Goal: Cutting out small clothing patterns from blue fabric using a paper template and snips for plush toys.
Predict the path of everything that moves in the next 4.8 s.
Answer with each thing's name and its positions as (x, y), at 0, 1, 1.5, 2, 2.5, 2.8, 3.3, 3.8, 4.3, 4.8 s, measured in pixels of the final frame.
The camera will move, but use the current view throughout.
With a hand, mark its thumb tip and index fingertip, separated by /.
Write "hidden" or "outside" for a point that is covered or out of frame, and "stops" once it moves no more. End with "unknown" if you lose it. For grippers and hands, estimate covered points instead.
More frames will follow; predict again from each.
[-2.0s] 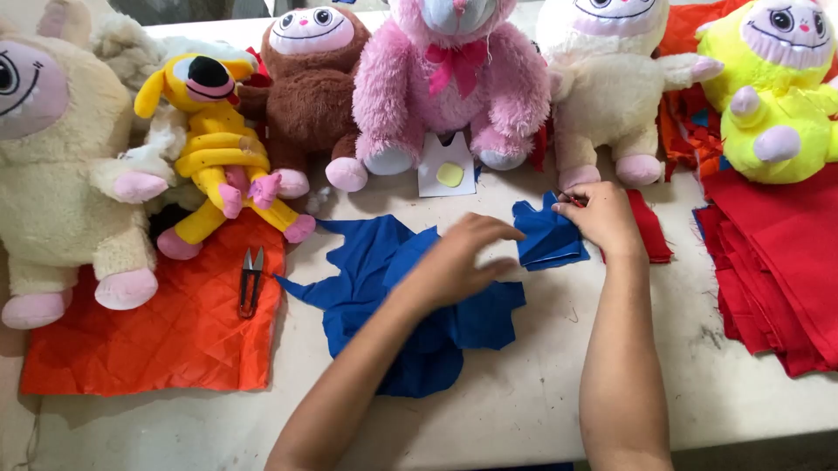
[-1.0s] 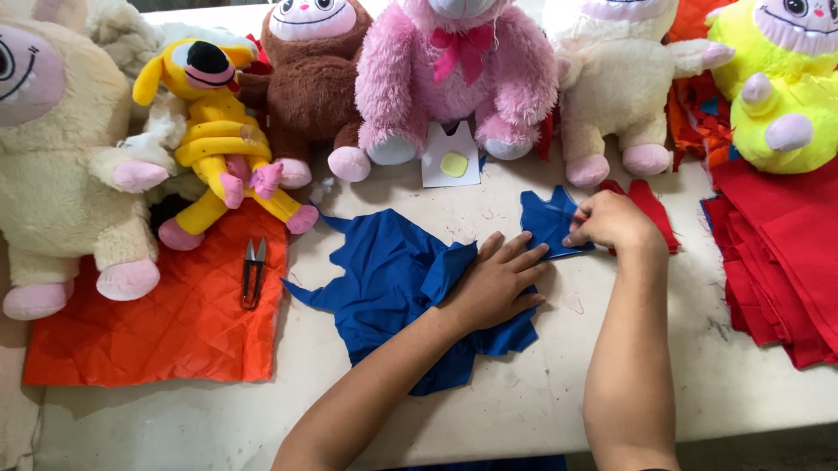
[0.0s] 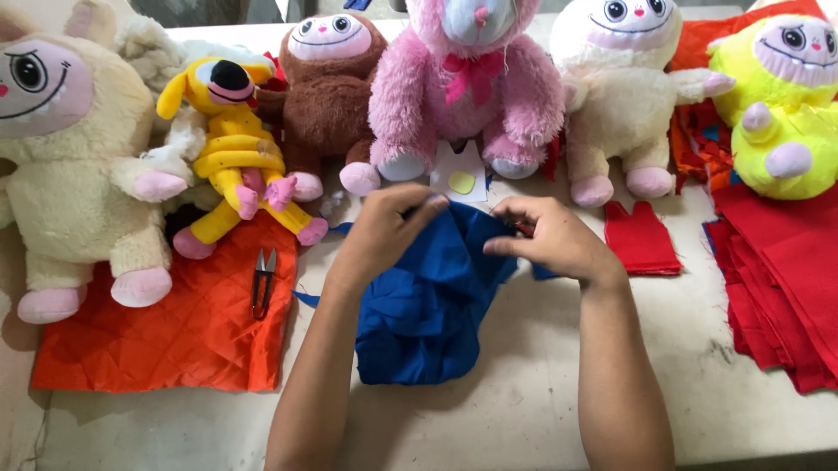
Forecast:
large blue fabric sheet: (426, 294) (443, 277) (423, 254) (408, 291) (426, 394) (434, 377) (457, 355) (451, 352) (454, 346) (451, 352)
thread snips with red and green handle: (520, 225) (544, 213) (552, 195) (478, 215) (507, 248) (527, 270) (498, 264) (503, 219) (575, 208) (551, 216)
left hand: (445, 202)/(445, 212) (395, 159)/(382, 201) (277, 147)/(286, 135) (318, 166)/(357, 210) (308, 345)/(297, 368) (325, 250)/(294, 292) (480, 395)/(445, 295) (469, 256)/(459, 224) (468, 255)/(439, 219) (522, 311)/(487, 238)
right hand: (482, 248)/(483, 227) (521, 224)/(518, 226) (524, 205)/(529, 193) (446, 250)/(444, 189) (550, 445)/(566, 413) (478, 321)/(472, 293) (478, 278)/(502, 238) (487, 207)/(472, 205) (570, 182)/(551, 173) (520, 218)/(516, 214)

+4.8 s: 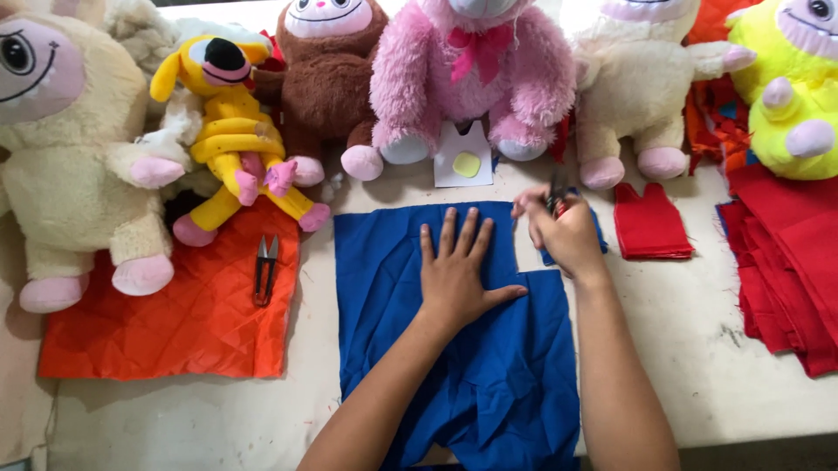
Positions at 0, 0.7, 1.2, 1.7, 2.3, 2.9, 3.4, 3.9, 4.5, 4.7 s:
white paper template: (462, 157) (462, 157) (462, 157) (462, 157) (448, 171) (471, 239) (475, 237) (470, 235) stops
yellow tailor's chalk: (466, 165) (466, 165) (466, 165) (466, 165) (466, 165) (502, 236) (521, 212) stops
thread snips with red and green handle: (557, 199) (539, 252) (471, 239) (476, 230) (512, 221) (515, 222) (533, 208) (490, 235) (493, 235) (497, 230)
left hand: (526, 296)/(490, 222) (519, 294)/(482, 220) (399, 204)/(423, 199) (445, 191)/(430, 187) (432, 182)/(421, 181) (464, 251)/(449, 231) (461, 254)/(466, 234) (474, 258)/(465, 223) (467, 273)/(430, 207) (480, 275)/(480, 235)
right hand: (524, 201)/(520, 197) (535, 280)/(549, 282) (480, 246)/(480, 219) (481, 235)/(484, 224) (502, 213)/(503, 215) (498, 240)/(514, 220) (515, 212)/(528, 204) (489, 240)/(485, 217) (484, 246)/(487, 219) (492, 237)/(490, 214)

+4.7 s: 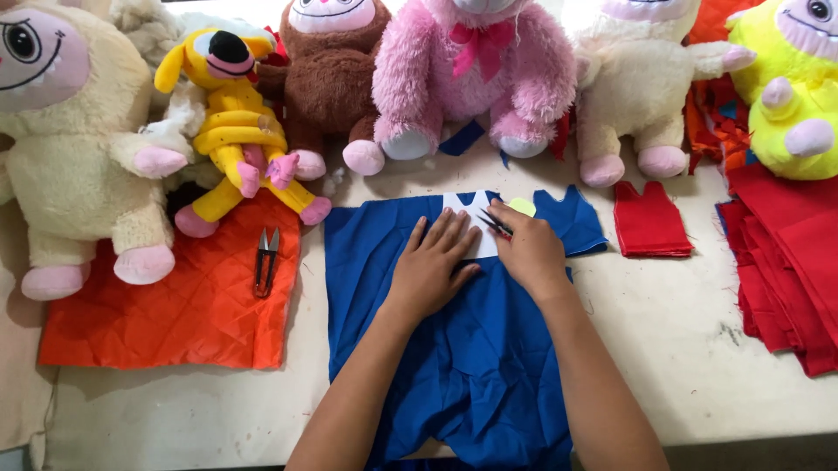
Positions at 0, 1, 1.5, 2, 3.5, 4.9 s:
thread snips with red and green handle: (496, 224) (510, 213) (507, 216) (540, 204) (516, 215) (492, 225)
left hand: (479, 268)/(479, 229) (471, 254)/(479, 235) (472, 253)/(480, 234) (471, 254)/(479, 234) (472, 255)/(479, 235) (435, 236)/(446, 215)
right hand: (491, 231)/(489, 209) (505, 217)/(499, 197) (500, 221)/(497, 198) (526, 201)/(518, 192) (506, 221)/(503, 209) (493, 231)/(485, 219)

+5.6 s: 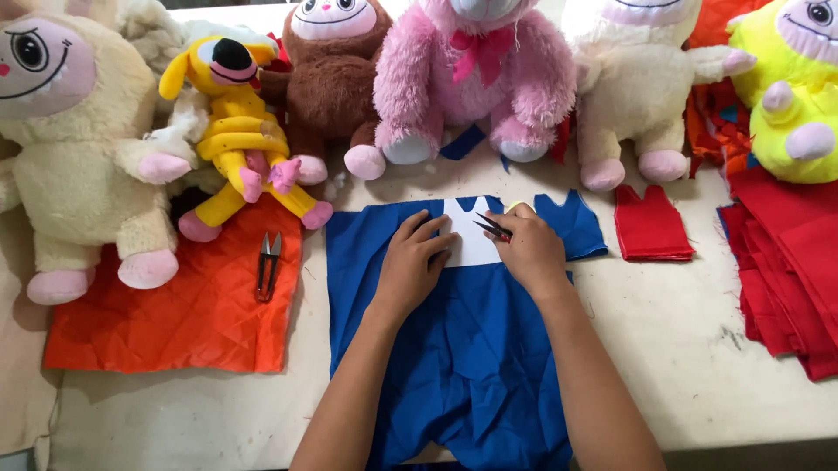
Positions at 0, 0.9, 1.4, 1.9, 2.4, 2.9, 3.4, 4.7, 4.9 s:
yellow tailor's chalk: (520, 207) (520, 207) (519, 209) (518, 212) (502, 207) (497, 209) (491, 204) (486, 185) (488, 185)
thread snips with red and green handle: (495, 229) (494, 224) (514, 198) (528, 197) (511, 201) (504, 202) (501, 196) (499, 177) (501, 176)
left hand: (446, 255)/(456, 239) (490, 244)/(479, 242) (490, 245)/(488, 226) stops
right hand: (491, 234)/(488, 222) (493, 234)/(489, 222) (509, 210)/(506, 204) (520, 227)/(530, 199) (509, 216)/(510, 215) (509, 213)/(507, 219) (501, 207)/(500, 215) (489, 188)/(498, 196) (490, 187)/(499, 196)

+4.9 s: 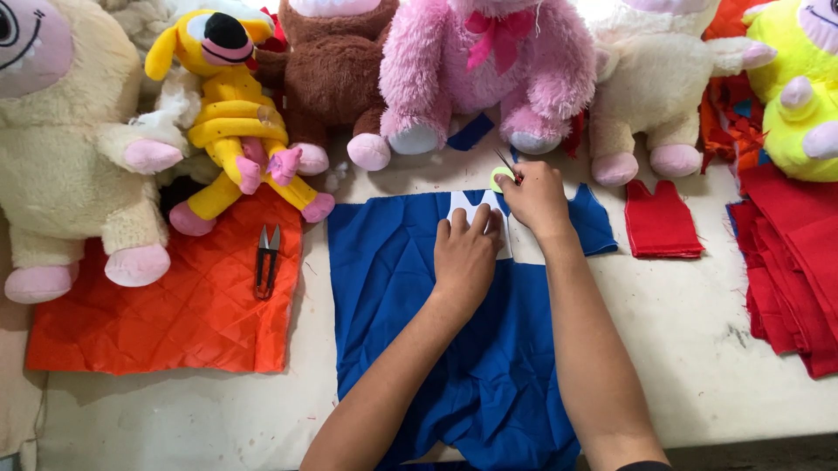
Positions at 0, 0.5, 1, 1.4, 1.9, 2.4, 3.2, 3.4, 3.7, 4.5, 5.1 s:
yellow tailor's chalk: (501, 179) (502, 179) (493, 176) (471, 184) (467, 185) (475, 198) stops
thread snips with red and green handle: (511, 169) (511, 171) (506, 170) (480, 172) (473, 177) (478, 185) (475, 185) (476, 186) (477, 188) (482, 191) (479, 196)
right hand: (499, 179)/(507, 189) (499, 181)/(509, 190) (489, 180)/(493, 164) (472, 183)/(470, 169) (471, 182)/(465, 169) (480, 191)/(473, 179) (485, 195)/(478, 190) (486, 198)/(481, 193) (492, 202)/(481, 198) stops

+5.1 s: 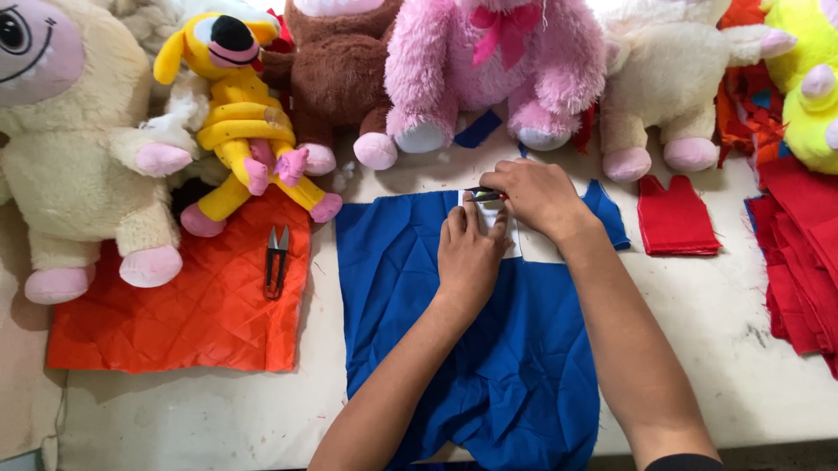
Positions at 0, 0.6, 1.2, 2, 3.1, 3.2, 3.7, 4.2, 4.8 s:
yellow tailor's chalk: (482, 196) (480, 195) (495, 184) (518, 179) (449, 212) stops
thread snips with red and green handle: (487, 194) (488, 186) (497, 177) (535, 185) (464, 201) (459, 202) stops
left hand: (508, 243)/(504, 214) (506, 241)/(502, 213) (507, 240)/(503, 213) (510, 240)/(504, 210) (492, 246)/(496, 225) stops
right hand: (505, 194)/(493, 193) (504, 180)/(496, 184) (515, 178)/(504, 175) (520, 179)/(519, 175) (468, 205)/(448, 200) (467, 208)/(446, 203) (475, 204)/(452, 202) (477, 206)/(454, 203) (464, 195)/(460, 200)

